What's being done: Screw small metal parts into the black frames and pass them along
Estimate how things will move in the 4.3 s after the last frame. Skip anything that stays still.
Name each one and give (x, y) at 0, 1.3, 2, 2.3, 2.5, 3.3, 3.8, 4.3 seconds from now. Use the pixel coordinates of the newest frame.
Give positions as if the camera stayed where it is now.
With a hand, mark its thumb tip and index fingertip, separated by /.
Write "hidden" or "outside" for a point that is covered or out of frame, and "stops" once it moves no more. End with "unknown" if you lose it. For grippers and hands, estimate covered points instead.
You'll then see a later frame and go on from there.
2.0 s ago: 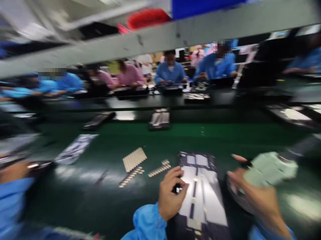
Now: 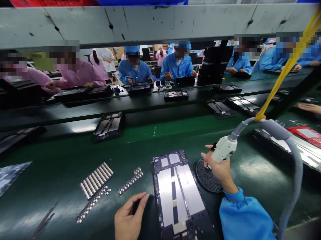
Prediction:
white electric screwdriver: (224, 149) hidden hidden (212, 167) (194, 163) (162, 156) (165, 161) (211, 153)
strip of small metal clips: (130, 181) (130, 181) (130, 181) (130, 181) (130, 181) (130, 181) (134, 179) (138, 176)

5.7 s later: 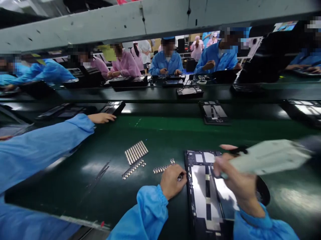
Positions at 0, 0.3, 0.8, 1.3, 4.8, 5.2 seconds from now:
white electric screwdriver: (268, 158) (206, 146) (205, 146) (202, 152) (239, 167) (310, 168)
black frame with silver panels: (215, 112) (215, 112) (215, 112) (215, 112) (194, 141) (200, 179)
left hand: (184, 175)/(187, 175) (173, 165)/(176, 166) (173, 163)/(176, 163) (172, 160)/(174, 159) (192, 158)/(196, 144) (205, 206)/(208, 198)
right hand: (217, 156)/(222, 147) (183, 152)/(187, 145) (183, 152)/(187, 146) (181, 156)/(185, 152) (224, 163)/(226, 154) (259, 159)/(268, 159)

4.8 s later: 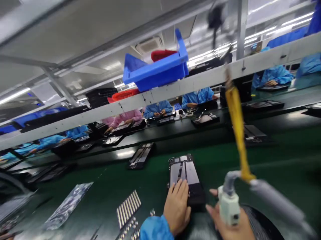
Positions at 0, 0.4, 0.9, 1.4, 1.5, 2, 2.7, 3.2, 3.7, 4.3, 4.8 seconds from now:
white electric screwdriver: (229, 207) (289, 193) (271, 190) (262, 190) (262, 191) (268, 192) (251, 198) (253, 202) (252, 203) (240, 205) (224, 197)
black frame with silver panels: (185, 180) (201, 236) (205, 238) outside stops
left hand: (187, 203)/(189, 184) outside outside (187, 227)/(195, 219) (189, 228)/(195, 219) (198, 234)/(205, 239) outside/(236, 239) (231, 239)/outside outside (175, 206)/(175, 202) (183, 216)/(184, 217)
right hand: (211, 205)/(214, 191) (244, 191)/(254, 188) (237, 190)/(246, 187) (232, 192)/(241, 189) (232, 192)/(241, 189) (234, 191)/(239, 181) (219, 204)/(221, 189) (218, 207)/(222, 192) (216, 209)/(221, 192) (210, 208)/(214, 195) (193, 208)/(201, 218)

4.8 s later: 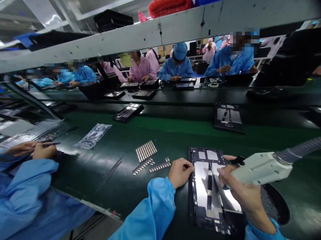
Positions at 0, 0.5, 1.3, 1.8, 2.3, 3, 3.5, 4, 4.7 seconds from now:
white electric screwdriver: (261, 169) (213, 148) (205, 150) (214, 151) (311, 174) (284, 169) (305, 175) (217, 147) (215, 147)
strip of small metal clips: (160, 166) (160, 166) (160, 166) (165, 162) (172, 166) (162, 169) stops
left hand: (193, 168)/(194, 169) (193, 168)/(194, 168) (194, 169)/(193, 167) (171, 163)/(167, 156) (177, 164)/(175, 161) (186, 167)/(188, 168) (187, 172)/(190, 174) (185, 167)/(188, 168) (184, 164)/(187, 164)
right hand: (218, 168)/(222, 175) (189, 152)/(194, 145) (185, 154)/(190, 159) (188, 154)/(193, 153) (254, 166)/(266, 162) (249, 164)/(256, 159) (254, 164)/(262, 161) (193, 150)/(199, 144) (192, 151)/(198, 145)

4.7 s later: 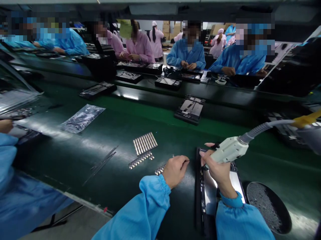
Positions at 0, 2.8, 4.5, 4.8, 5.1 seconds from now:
white electric screwdriver: (229, 151) (244, 168) outside (317, 197) (257, 163)
black frame with silver panels: (190, 109) (189, 133) (217, 193) stops
left hand: (187, 162)/(190, 163) (182, 135)/(184, 127) (194, 177)/(189, 178) (197, 171)/(196, 171) (198, 169)/(198, 169)
right hand: (201, 151)/(207, 146) (232, 172)/(234, 162) (276, 180)/(282, 195) (253, 177)/(260, 166) (215, 160)/(218, 156)

